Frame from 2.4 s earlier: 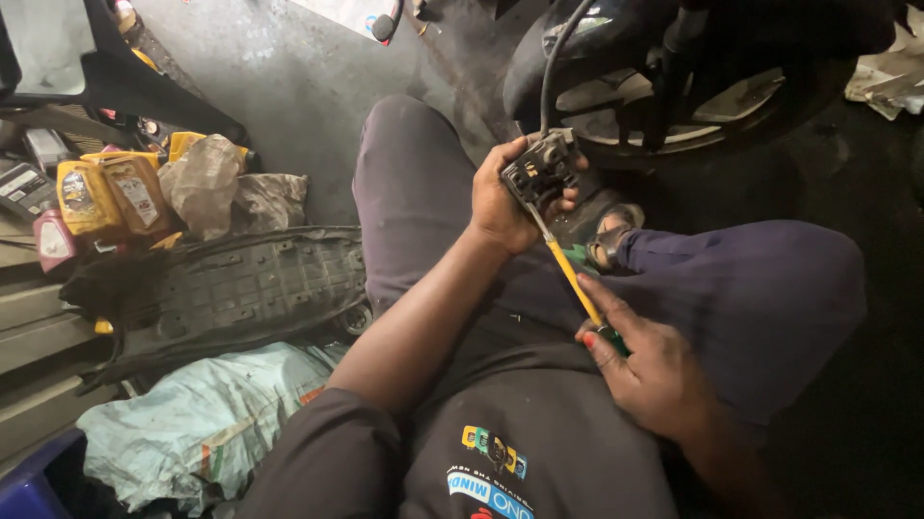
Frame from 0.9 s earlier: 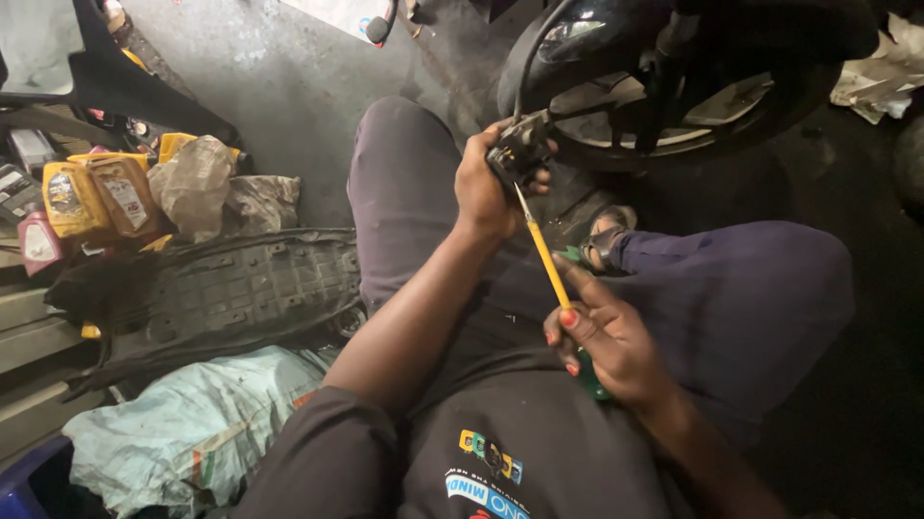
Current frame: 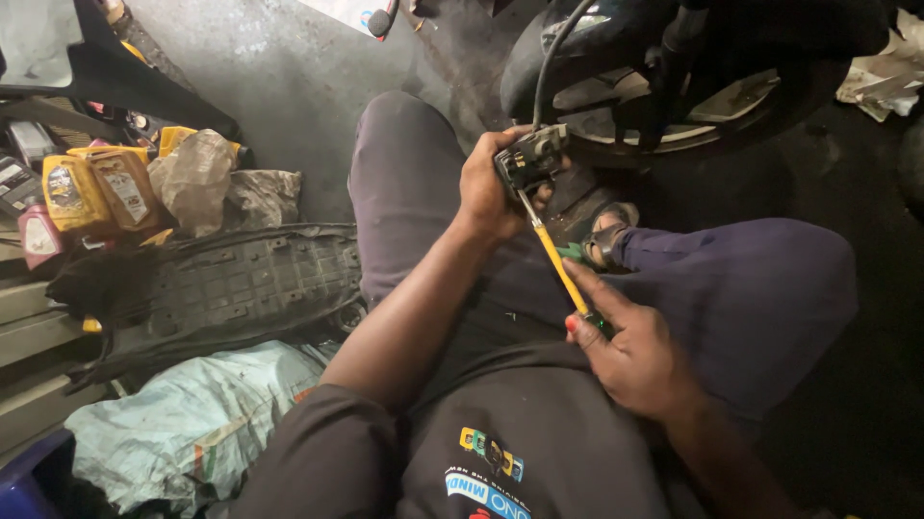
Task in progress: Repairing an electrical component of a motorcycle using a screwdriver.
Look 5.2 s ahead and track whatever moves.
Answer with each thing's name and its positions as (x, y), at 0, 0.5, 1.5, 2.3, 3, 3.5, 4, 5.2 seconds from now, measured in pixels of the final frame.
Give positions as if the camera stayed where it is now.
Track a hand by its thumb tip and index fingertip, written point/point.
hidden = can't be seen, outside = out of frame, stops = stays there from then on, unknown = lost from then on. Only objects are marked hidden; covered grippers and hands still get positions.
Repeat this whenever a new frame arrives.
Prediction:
black handlebar switch housing with cable: (530, 157) (529, 153) (531, 154) (529, 153) (528, 157) (536, 163) (530, 159) (551, 158)
yellow screwdriver with green handle: (575, 293) (564, 290) (563, 289) (567, 289) (569, 292) (565, 278) (599, 282) (598, 250)
left hand: (506, 132)/(550, 130) (503, 130)/(550, 125) (504, 133)/(549, 125) (504, 130)/(551, 124) (502, 135)/(547, 121) (509, 137)/(556, 131) (503, 133)/(545, 127) (527, 139)/(558, 134)
right hand: (570, 321)/(566, 258) (558, 318)/(558, 258) (565, 313)/(557, 257) (583, 306)/(553, 254) (562, 317)/(561, 258) (563, 298)/(567, 244) (597, 322)/(608, 272) (597, 290)/(600, 239)

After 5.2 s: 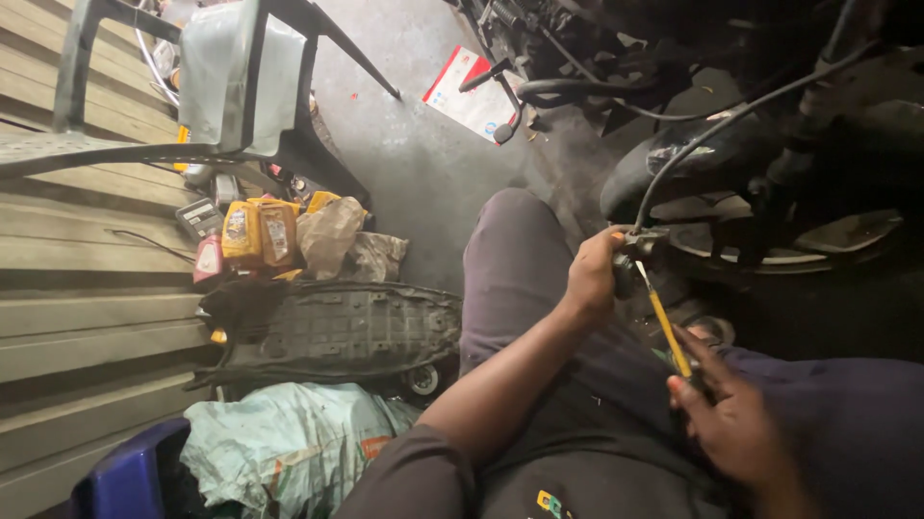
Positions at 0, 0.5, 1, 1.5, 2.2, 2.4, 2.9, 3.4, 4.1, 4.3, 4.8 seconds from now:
black handlebar switch housing with cable: (635, 254) (615, 254) (611, 257) (605, 267) (607, 282) (612, 285) (617, 285) (618, 288) (617, 289) (617, 291) (627, 284)
yellow screwdriver with green handle: (674, 346) (656, 331) (653, 360) (696, 370) (702, 378) (712, 389) (711, 388) (716, 397) (713, 401) (713, 402) (733, 382)
left hand: (615, 235)/(644, 234) (597, 232)/(632, 227) (597, 232)/(636, 237) (602, 232)/(644, 248) (612, 249)/(652, 276) (615, 251)/(653, 276) (614, 250)/(655, 270) (616, 252)/(658, 273) (612, 251)/(656, 274) (614, 255)/(657, 281) (615, 255)/(662, 261)
right hand: (670, 385)/(677, 335) (654, 367)/(664, 322) (653, 384)/(649, 331) (703, 413)/(703, 363) (701, 427)/(703, 363) (709, 431)/(712, 370) (719, 444)/(720, 383) (730, 446)/(719, 389) (733, 450)/(721, 395) (739, 449)/(721, 394) (723, 429)/(711, 385)

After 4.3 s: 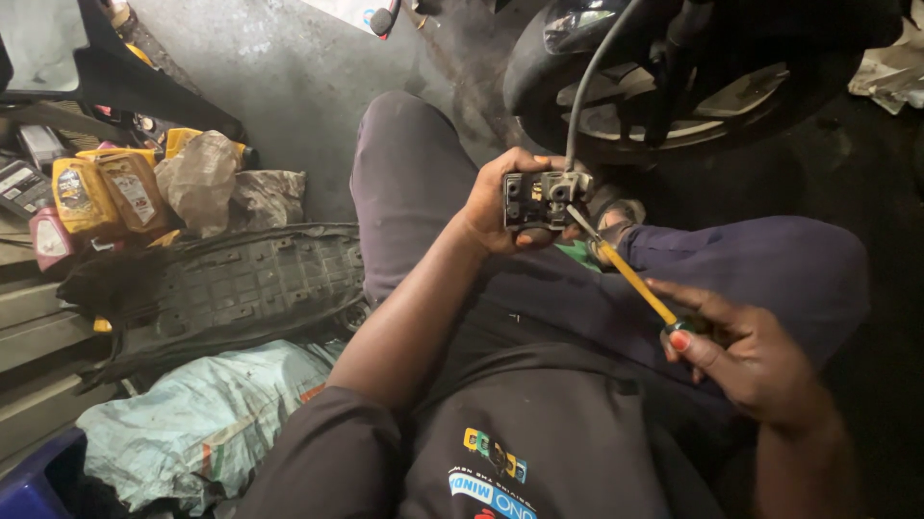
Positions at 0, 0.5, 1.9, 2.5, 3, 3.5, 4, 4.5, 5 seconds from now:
black handlebar switch housing with cable: (544, 200) (555, 190) (598, 225) (562, 195) (569, 194) (563, 190) (567, 191) (544, 173) (541, 186)
yellow screwdriver with green handle: (651, 298) (669, 273) (685, 204) (614, 319) (603, 316) (590, 310) (600, 312) (579, 299) (584, 306)
left hand: (537, 158)/(586, 181) (538, 158)/(589, 156) (583, 185)/(625, 211) (553, 143)/(601, 163) (556, 152)/(605, 158) (547, 148)/(592, 156) (549, 155)/(593, 157) (524, 139)/(574, 140) (536, 148)/(577, 154)
right hand: (677, 340)/(658, 289) (661, 322)/(647, 280) (616, 251)/(643, 235) (621, 340)/(612, 315) (602, 325)/(600, 272) (590, 321)/(583, 266) (599, 324)/(591, 268) (580, 312)/(573, 255) (584, 318)/(562, 265)

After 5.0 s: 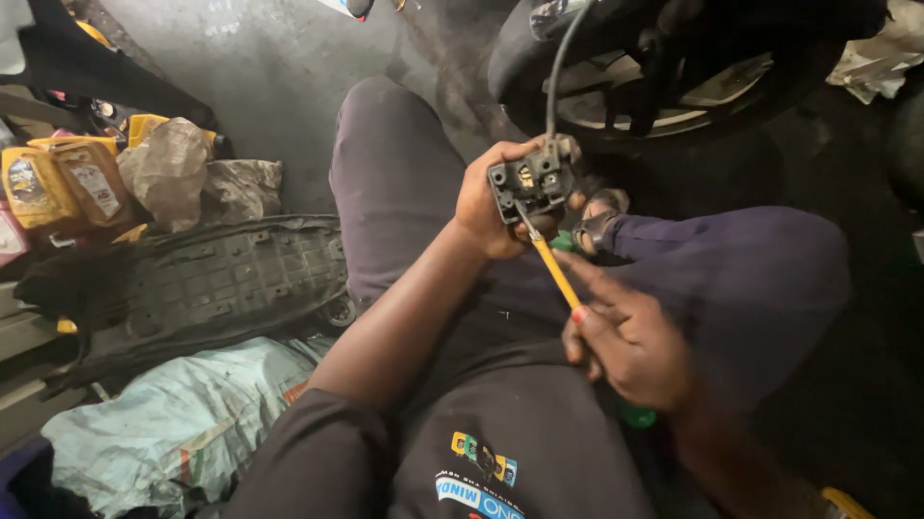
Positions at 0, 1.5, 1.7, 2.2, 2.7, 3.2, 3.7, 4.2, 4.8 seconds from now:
black handlebar switch housing with cable: (531, 180) (589, 212) (605, 209) (622, 206) (620, 208) (619, 210) (609, 196) stops
yellow screwdriver with green handle: (575, 303) (651, 288) (653, 263) (666, 233) (664, 232) (656, 232) (682, 184) (693, 200) (696, 194)
left hand: (526, 142)/(568, 148) (570, 161)/(626, 185) (576, 171)/(638, 177) (580, 228)/(634, 169) (598, 230)/(633, 160) (606, 237)/(623, 171) (572, 230)/(614, 149) (606, 232)/(612, 155) (603, 226)/(615, 152)
right hand: (575, 315)/(551, 261) (642, 307)/(636, 266) (625, 289)/(633, 250) (619, 257)/(633, 241) (623, 253)/(633, 237) (623, 251)/(628, 227) (613, 200)/(621, 163) (615, 213)/(631, 181) (615, 218)/(623, 192)

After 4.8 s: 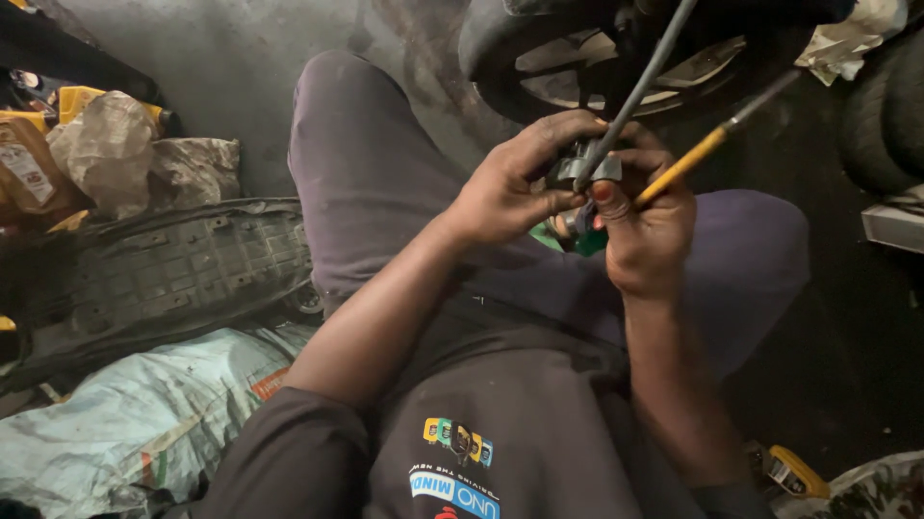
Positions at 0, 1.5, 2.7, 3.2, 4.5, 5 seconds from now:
yellow screwdriver with green handle: (680, 167) (638, 151) (655, 170) (671, 167) (654, 153) (633, 156)
left hand: (583, 202)/(597, 123) (599, 215)/(556, 129) (589, 186)/(584, 121) (574, 173)/(580, 143) (576, 172)/(586, 151) (570, 161)/(568, 161)
right hand: (597, 194)/(604, 166) (615, 167)/(586, 134) (586, 176)/(607, 129) (606, 176)/(615, 126) (593, 157)/(597, 136) (585, 167)/(575, 145)

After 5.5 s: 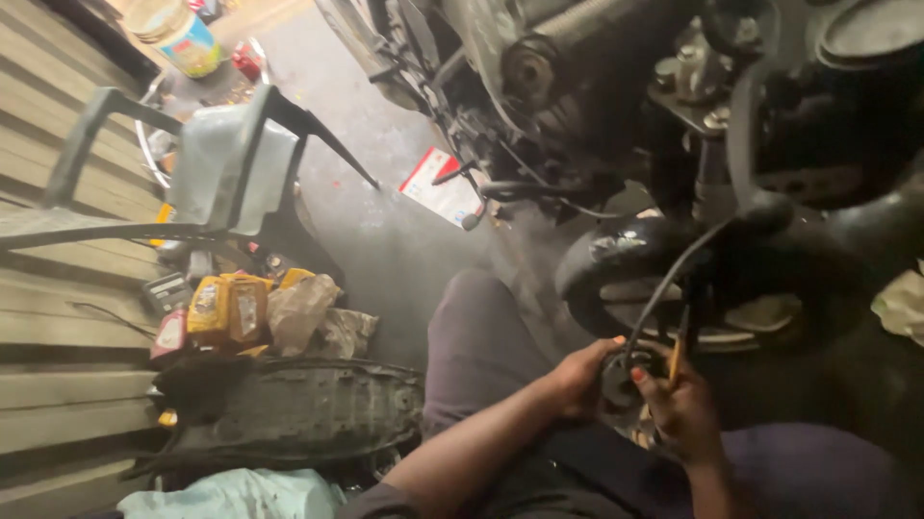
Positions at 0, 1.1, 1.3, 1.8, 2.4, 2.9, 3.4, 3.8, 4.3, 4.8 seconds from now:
black handlebar switch housing with cable: (632, 375) (616, 382) (617, 383) (608, 378) (617, 384) (601, 377) (613, 373) (610, 374) stops
yellow screwdriver with green handle: (676, 360) (692, 398) (697, 402) (678, 419) (686, 444) (681, 474) (680, 460) (685, 461) (673, 446) (646, 410)
left hand: (617, 336)/(644, 358) (610, 344)/(635, 357) (605, 351)/(631, 356) (603, 339)/(628, 352) (614, 344)/(638, 368) (596, 327)/(637, 360) (602, 332)/(624, 349) (603, 333)/(627, 347) (602, 332)/(623, 352) (602, 333)/(617, 346)
right hand: (638, 374)/(636, 353) (649, 385)/(648, 375) (652, 389)/(650, 380) (664, 424)/(651, 409) (692, 455)/(670, 436) (678, 482)/(670, 426) (673, 462)/(659, 415) (689, 471)/(664, 419) (678, 465)/(650, 409) (685, 458)/(651, 406)

